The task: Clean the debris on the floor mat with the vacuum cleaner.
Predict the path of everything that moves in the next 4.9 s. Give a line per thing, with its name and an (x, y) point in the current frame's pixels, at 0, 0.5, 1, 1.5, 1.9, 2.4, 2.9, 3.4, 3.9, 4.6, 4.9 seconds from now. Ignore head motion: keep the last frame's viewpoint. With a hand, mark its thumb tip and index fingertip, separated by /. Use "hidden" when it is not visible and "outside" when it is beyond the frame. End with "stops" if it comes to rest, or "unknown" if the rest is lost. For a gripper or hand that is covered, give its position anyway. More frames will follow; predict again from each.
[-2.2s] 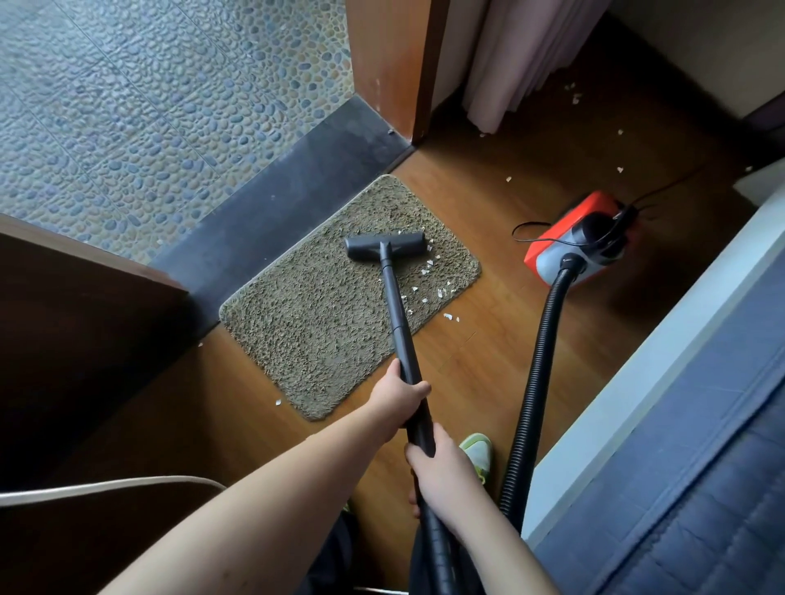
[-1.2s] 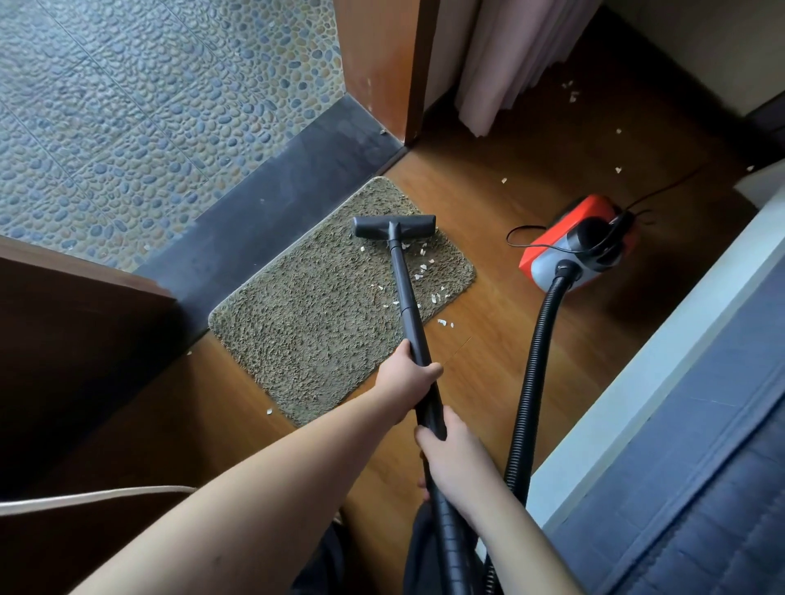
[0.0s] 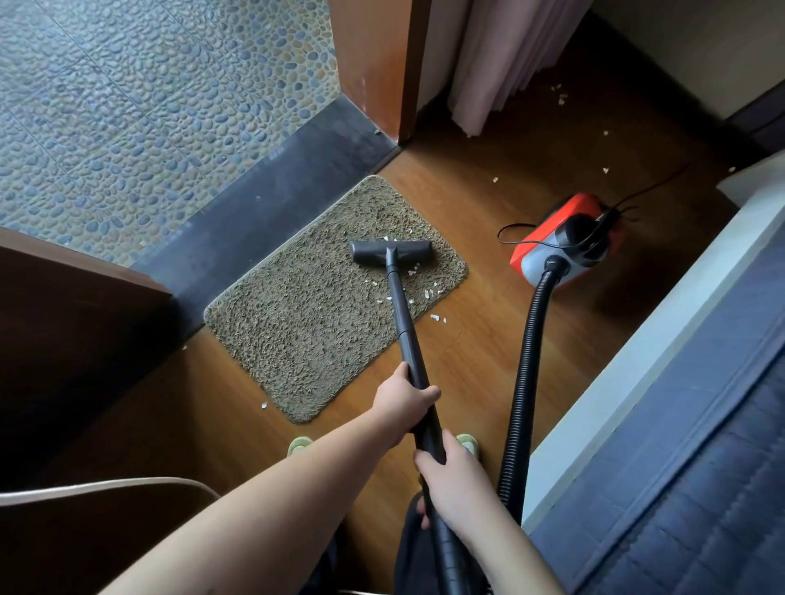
black vacuum wand with floor nozzle: (408, 342) (416, 334) (406, 320) (406, 351) (396, 351) (389, 328) (353, 337) (362, 313) (350, 345) (302, 376) (296, 373)
red and grey vacuum cleaner body: (567, 240) (567, 240) (567, 240) (567, 240) (554, 256) (540, 257) (540, 257) (540, 257) (540, 257) (498, 285) (493, 286)
left hand: (434, 387)/(415, 371) (439, 373)/(419, 358) (427, 357)/(409, 347) (425, 399)/(409, 379) (411, 399)/(395, 373) (384, 364)/(395, 370) (341, 371)/(359, 406) (348, 422)/(345, 398) (299, 465)/(310, 416) (225, 517)/(241, 446) (217, 517)/(229, 445)
right hand: (421, 448)/(417, 442) (426, 430)/(421, 428) (404, 406)/(402, 401) (397, 461)/(400, 454) (370, 456)/(376, 451) (380, 380)/(373, 378) (371, 370)/(354, 380) (346, 331)/(373, 325) (336, 366)/(375, 356) (284, 399)/(329, 385) (277, 401)/(325, 384)

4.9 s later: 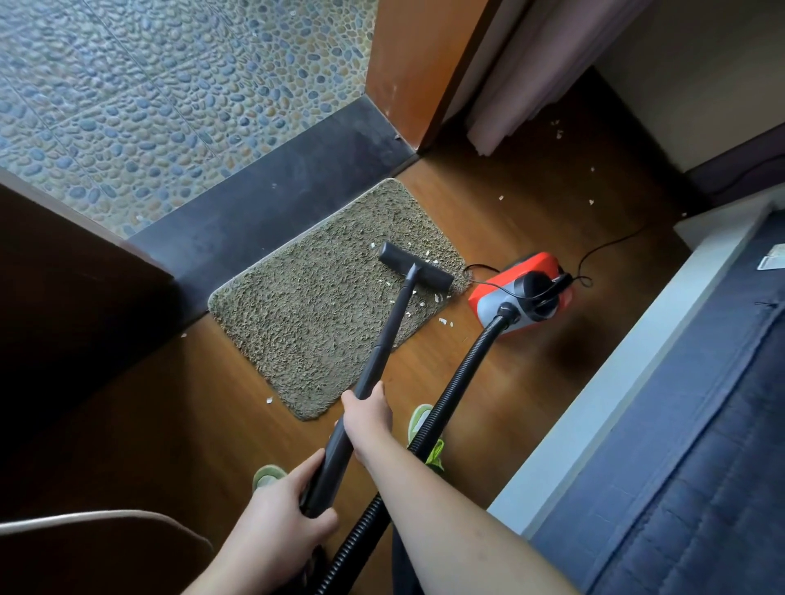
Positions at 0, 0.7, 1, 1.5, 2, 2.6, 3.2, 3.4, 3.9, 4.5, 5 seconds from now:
black vacuum wand with floor nozzle: (375, 363) (400, 333) (396, 337) (366, 364) (368, 354) (383, 322) (377, 327) (369, 336) (349, 354) (346, 354) (374, 330)
left hand: (337, 500)/(328, 431) (378, 442)/(380, 391) (369, 446)/(372, 398) (337, 497)/(330, 428) (345, 482)/(341, 421) (363, 428)/(362, 380) (352, 436)/(354, 390) (345, 449)/(344, 396) (323, 472)/(322, 415) (323, 476)/(314, 415) (360, 439)/(358, 397)
right hand: (344, 391)/(380, 377) (377, 352)/(402, 347) (369, 351)/(392, 347) (344, 383)/(378, 372) (347, 373)/(375, 361) (363, 339)/(386, 333) (355, 344)/(378, 340) (343, 352)/(367, 347) (333, 368)/(356, 359) (332, 371)/(353, 362) (352, 346)/(366, 345)

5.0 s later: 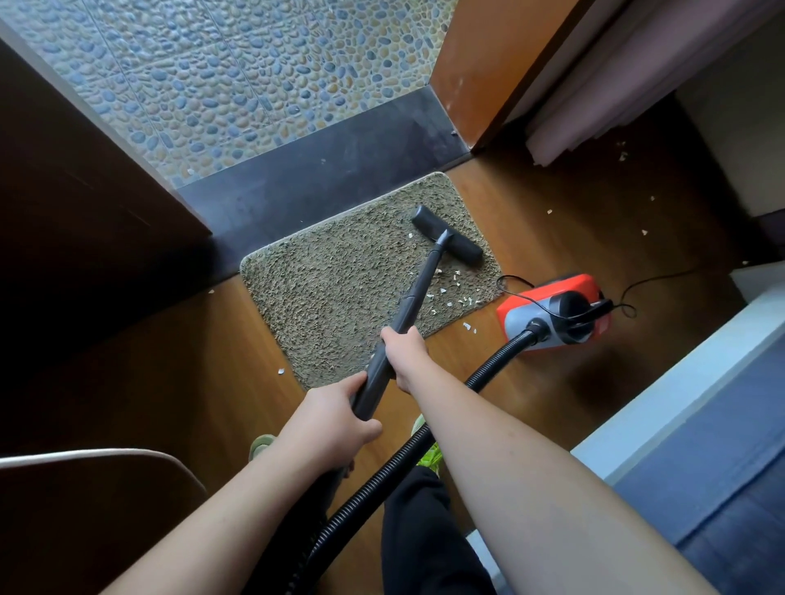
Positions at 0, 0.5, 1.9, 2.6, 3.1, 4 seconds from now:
black vacuum wand with floor nozzle: (404, 315) (393, 326) (340, 352) (353, 356) (397, 331) (371, 348)
left hand: (373, 421)/(377, 378) (355, 429)/(360, 380) (288, 479)/(289, 410) (290, 475)/(296, 407) (350, 432)/(357, 380) (315, 463)/(319, 397)
right hand: (377, 328)/(390, 331) (364, 334)/(385, 334) (316, 368)/(345, 363) (330, 370)/(357, 367) (370, 342)/(388, 344) (347, 359)/(373, 358)

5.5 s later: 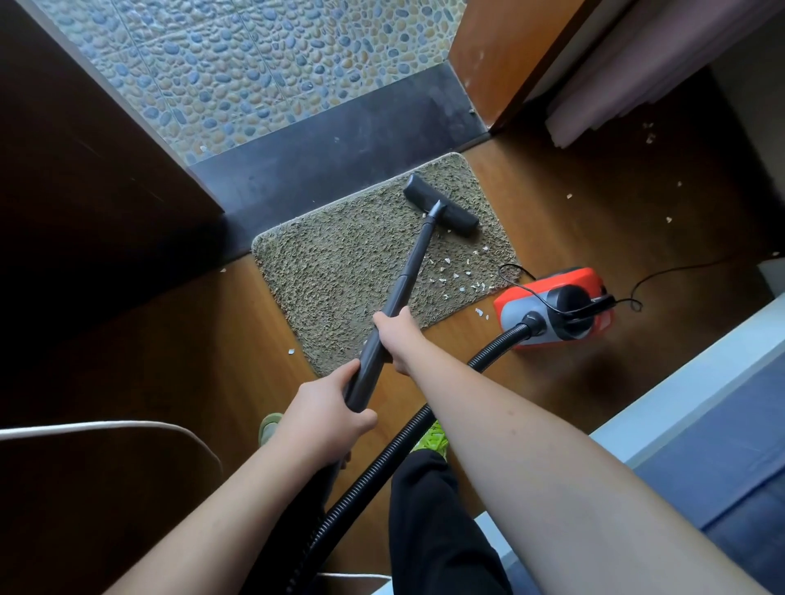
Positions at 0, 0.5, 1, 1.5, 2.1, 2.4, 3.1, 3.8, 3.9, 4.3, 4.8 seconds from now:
black vacuum wand with floor nozzle: (400, 296) (380, 318) (364, 336) (343, 342) (345, 332) (363, 328) (415, 268) (404, 290) (403, 294) (394, 318) (399, 342)
left hand: (368, 408)/(368, 355) (348, 444)/(340, 379) (324, 471)/(320, 402) (298, 473)/(294, 406) (302, 463)/(294, 392) (330, 463)/(320, 392) (391, 382)/(401, 333) (386, 409)/(381, 348) (386, 414)/(379, 352) (374, 444)/(362, 376) (371, 476)/(359, 402)
right hand: (370, 314)/(393, 310) (353, 340)/(379, 330) (338, 358)/(368, 343) (324, 361)/(351, 358) (324, 358)/(353, 350) (337, 353)/(367, 341) (393, 290)/(416, 287) (377, 310)/(400, 306) (376, 314)/(400, 310) (365, 339)/(393, 327) (377, 365)/(411, 350)

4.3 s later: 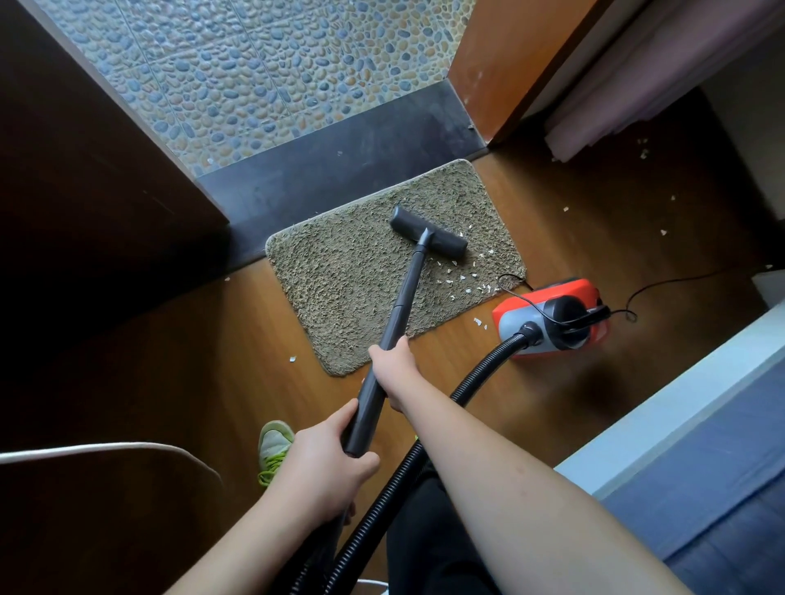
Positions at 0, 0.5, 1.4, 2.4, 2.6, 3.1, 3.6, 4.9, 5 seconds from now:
black vacuum wand with floor nozzle: (394, 328) (398, 350) (381, 374) (382, 369) (401, 354) (443, 331) (410, 342) (394, 335) (403, 325)
left hand: (374, 449)/(363, 383) (371, 480)/(360, 408) (319, 501)/(323, 427) (311, 482)/(323, 411) (341, 459)/(348, 394) (404, 429)/(407, 374) (355, 447)/(359, 385) (343, 442)/(350, 384) (354, 431)/(363, 374)
right hand: (366, 347)/(393, 336) (377, 373)/(410, 359) (356, 387)/(387, 384) (354, 378)/(375, 380) (374, 365)/(395, 366) (415, 340)/(430, 345) (385, 355)/(409, 358) (373, 346)/(397, 346) (378, 337)/(402, 338)

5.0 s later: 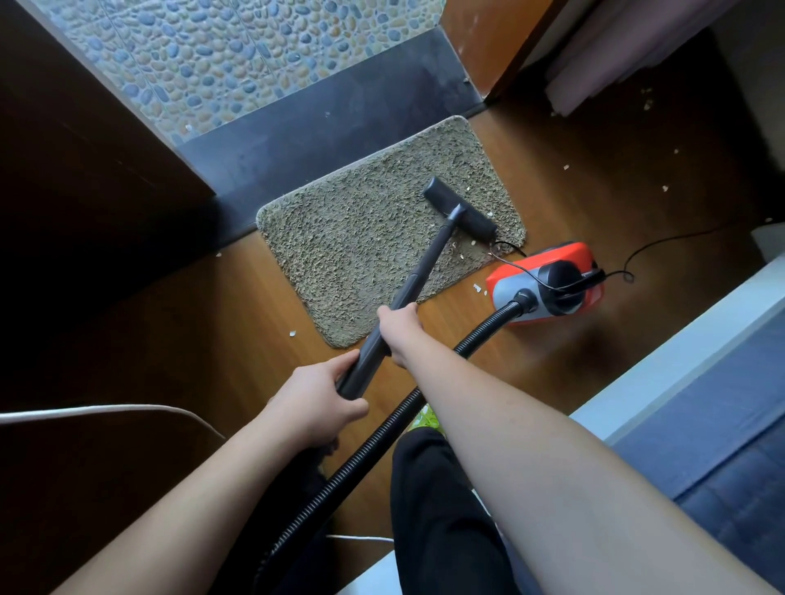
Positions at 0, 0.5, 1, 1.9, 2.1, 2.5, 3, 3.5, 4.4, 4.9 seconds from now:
black vacuum wand with floor nozzle: (407, 293) (405, 317) (387, 352) (404, 340) (409, 333) (424, 316) (418, 322) (387, 344) (406, 326) (435, 290)
left hand: (363, 403)/(368, 345) (358, 437)/(357, 373) (334, 488)/(335, 411) (366, 461)/(361, 392) (373, 448)/(367, 381) (390, 427)/(389, 367) (378, 437)/(375, 373) (334, 469)/(335, 396) (368, 445)/(365, 378) (412, 397)/(420, 350)
right hand: (380, 307)/(405, 307) (379, 331)/(408, 329) (363, 369)/(397, 361) (379, 354)/(407, 349) (383, 341)/(408, 339) (399, 325)/(420, 327) (393, 335)/(421, 332) (361, 358)/(397, 351) (376, 341)/(401, 333) (405, 303)/(423, 301)

